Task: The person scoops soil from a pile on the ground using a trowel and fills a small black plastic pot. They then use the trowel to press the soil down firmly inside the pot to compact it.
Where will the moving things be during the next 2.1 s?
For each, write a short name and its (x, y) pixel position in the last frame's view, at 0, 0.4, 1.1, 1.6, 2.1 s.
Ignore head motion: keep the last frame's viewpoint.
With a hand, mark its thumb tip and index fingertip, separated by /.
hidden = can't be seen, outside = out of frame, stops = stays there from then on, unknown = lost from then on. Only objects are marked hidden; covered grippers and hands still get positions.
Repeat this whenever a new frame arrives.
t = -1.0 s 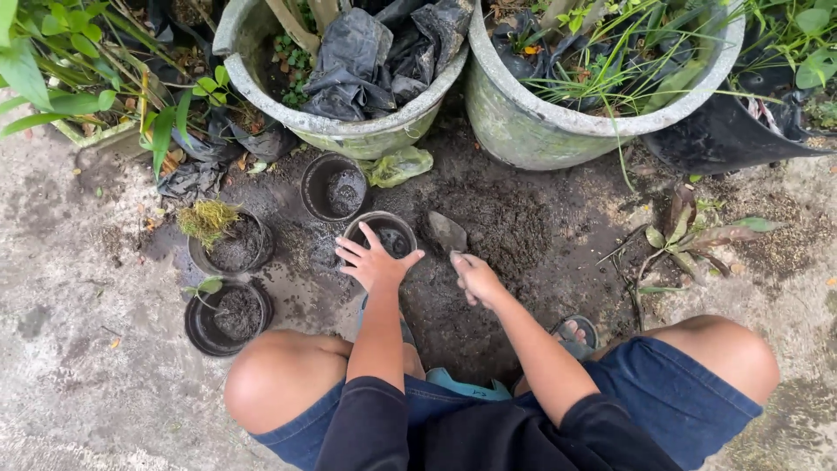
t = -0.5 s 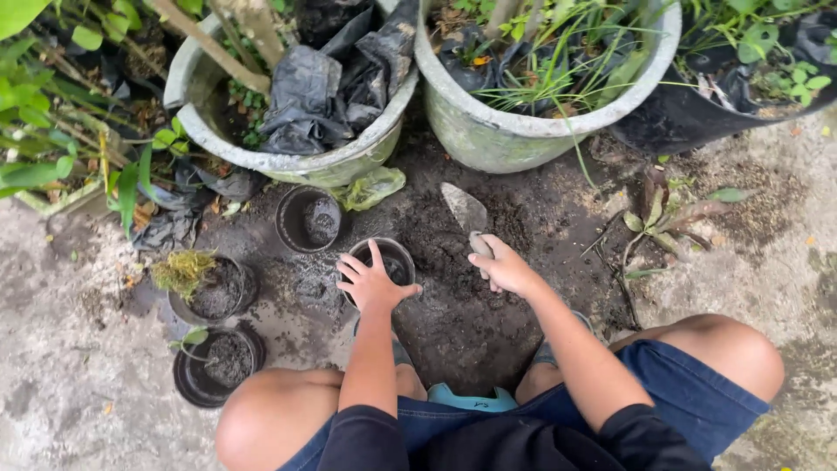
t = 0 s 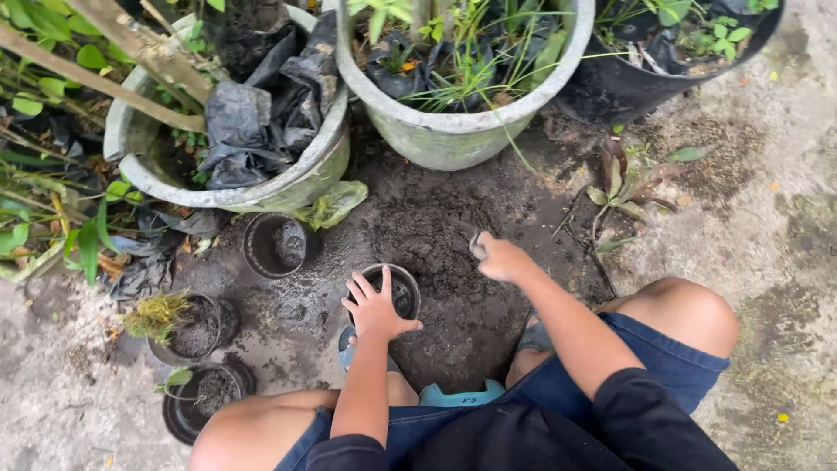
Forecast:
small black plastic pot: (388, 294) (405, 304) (416, 309) (402, 315) (405, 310)
metal garden trowel: (472, 238) (454, 228) (450, 240) (446, 239) (469, 237)
left hand: (423, 327)/(383, 268) (438, 338)/(401, 274) (439, 287)/(422, 267) (402, 274)/(381, 284) (398, 271)/(383, 271)
right hand: (480, 268)/(479, 248) (463, 264)/(467, 247) (469, 271)/(471, 251) (453, 265)/(463, 253) (472, 284)/(479, 266)

